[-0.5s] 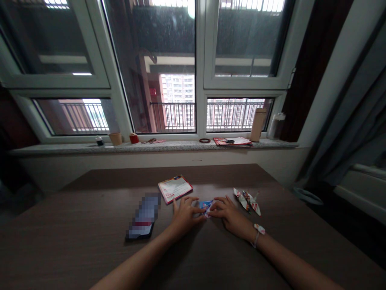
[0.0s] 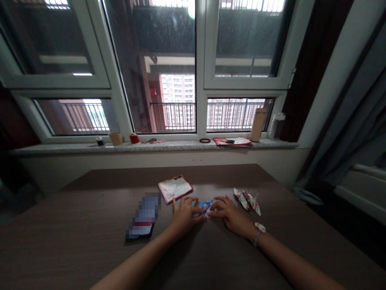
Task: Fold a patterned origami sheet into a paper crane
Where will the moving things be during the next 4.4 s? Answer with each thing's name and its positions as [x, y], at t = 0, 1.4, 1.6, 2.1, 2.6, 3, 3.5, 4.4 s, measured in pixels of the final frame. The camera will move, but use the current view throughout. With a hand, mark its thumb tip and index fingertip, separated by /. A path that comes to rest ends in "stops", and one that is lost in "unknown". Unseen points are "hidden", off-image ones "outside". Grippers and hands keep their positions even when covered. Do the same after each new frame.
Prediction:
right hand: [222, 215]/[205, 216] [224, 214]/[205, 212] [223, 214]/[205, 212] [223, 214]/[205, 211] [224, 213]/[205, 210] [222, 213]/[207, 214] [220, 215]/[210, 219] [214, 212]/[211, 211]

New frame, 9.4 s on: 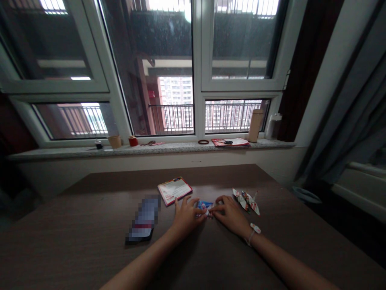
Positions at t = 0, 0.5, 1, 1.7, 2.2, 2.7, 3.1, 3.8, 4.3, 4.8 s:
right hand: [213, 212]/[209, 210] [216, 207]/[212, 206] [215, 209]/[210, 202] [216, 209]/[210, 202] [216, 212]/[212, 208] [213, 215]/[207, 210] [214, 212]/[214, 215] [212, 214]/[207, 209] [209, 215]/[208, 210] [213, 214]/[217, 214]

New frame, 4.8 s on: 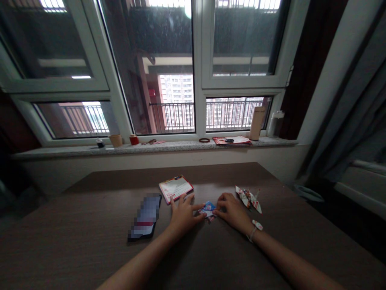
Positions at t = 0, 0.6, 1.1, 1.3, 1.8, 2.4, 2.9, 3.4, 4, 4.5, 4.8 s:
blue patterned origami paper: [209, 211] [209, 211] [209, 211] [208, 210] [208, 210] [208, 206] [214, 201] [207, 207] stops
left hand: [205, 215]/[205, 205] [205, 215]/[205, 205] [204, 215]/[205, 207] [204, 215]/[204, 206] [203, 214]/[204, 205] [201, 210]/[201, 198] [200, 207]/[200, 196] [204, 210]/[206, 205] [205, 213]/[206, 206] [204, 211]/[205, 205] [205, 209]/[205, 202]
right hand: [214, 212]/[217, 212] [219, 210]/[222, 213] [219, 210]/[214, 205] [219, 210]/[212, 207] [218, 210]/[213, 205] [219, 209]/[218, 211] [223, 203]/[222, 204] [215, 214]/[211, 213] [212, 216]/[208, 213] [212, 214]/[210, 213] [213, 213]/[209, 212]

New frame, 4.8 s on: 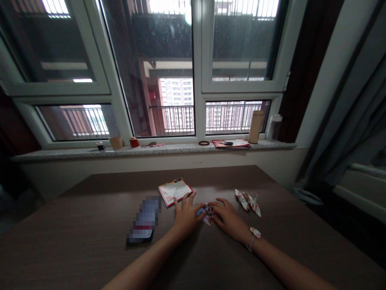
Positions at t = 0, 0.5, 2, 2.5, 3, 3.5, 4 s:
left hand: [205, 212]/[205, 205] [205, 213]/[205, 204] [199, 226]/[202, 218] [198, 219]/[199, 217] [203, 216]/[203, 209] [204, 216]/[205, 206] [205, 215]/[204, 206]
right hand: [213, 217]/[209, 215] [213, 217]/[207, 212] [213, 216]/[207, 206] [213, 216]/[206, 206] [213, 217]/[207, 207] [213, 217]/[206, 206] [213, 215]/[213, 212]

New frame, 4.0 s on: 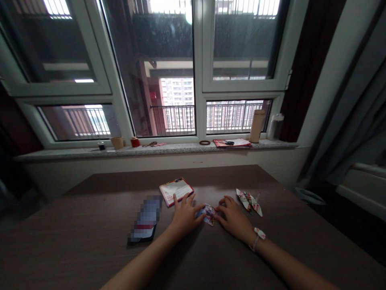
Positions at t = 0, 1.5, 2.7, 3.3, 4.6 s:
left hand: [206, 215]/[205, 205] [207, 223]/[207, 209] unknown

